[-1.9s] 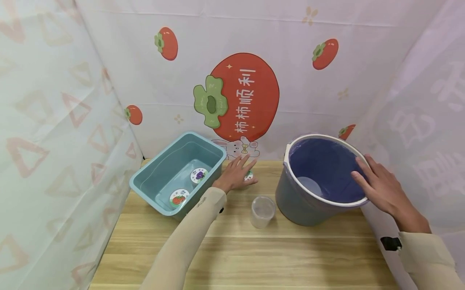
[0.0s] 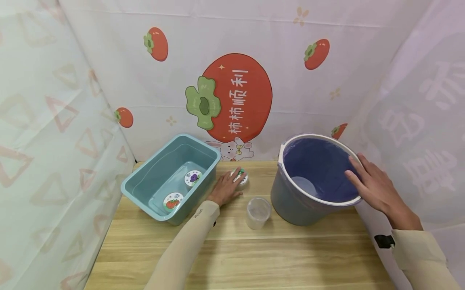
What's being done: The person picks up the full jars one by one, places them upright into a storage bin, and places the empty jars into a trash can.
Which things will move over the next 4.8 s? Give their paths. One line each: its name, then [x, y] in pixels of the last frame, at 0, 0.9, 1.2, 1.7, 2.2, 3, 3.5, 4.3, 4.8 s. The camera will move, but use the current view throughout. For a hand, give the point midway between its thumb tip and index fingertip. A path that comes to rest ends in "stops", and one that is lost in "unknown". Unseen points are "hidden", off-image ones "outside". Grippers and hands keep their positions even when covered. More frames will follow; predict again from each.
clear jar with white and green labeled lid: [240, 180] [240, 179] [242, 176] [246, 170] [254, 157] [283, 133] [311, 146] hidden hidden
left hand: [244, 183] [244, 180] [246, 178] [252, 172] [260, 159] [291, 137] [321, 149] [322, 160] [302, 161]

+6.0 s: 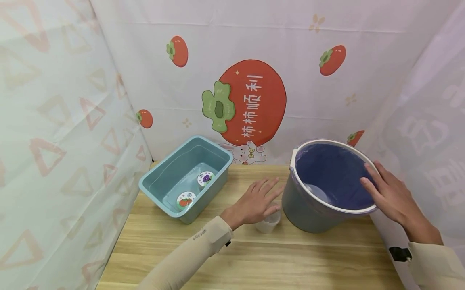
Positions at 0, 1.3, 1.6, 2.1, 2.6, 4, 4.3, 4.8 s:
clear jar with plain lid: [268, 220] [268, 220] [269, 216] [267, 214] [260, 194] [305, 140] [322, 144] [328, 191]
left hand: [284, 198] [277, 218] [276, 219] [273, 215] [267, 195] [315, 140] [334, 145] [346, 159]

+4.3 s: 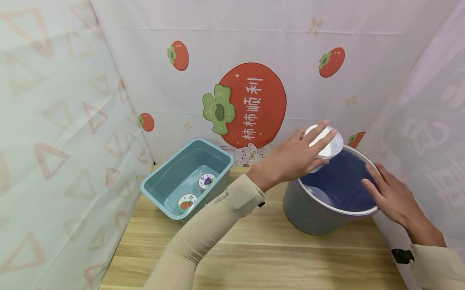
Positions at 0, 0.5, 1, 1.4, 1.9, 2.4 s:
clear jar with plain lid: [322, 146] [329, 193] stops
left hand: [334, 147] [346, 160] [338, 162] [325, 164] [305, 169] [287, 171]

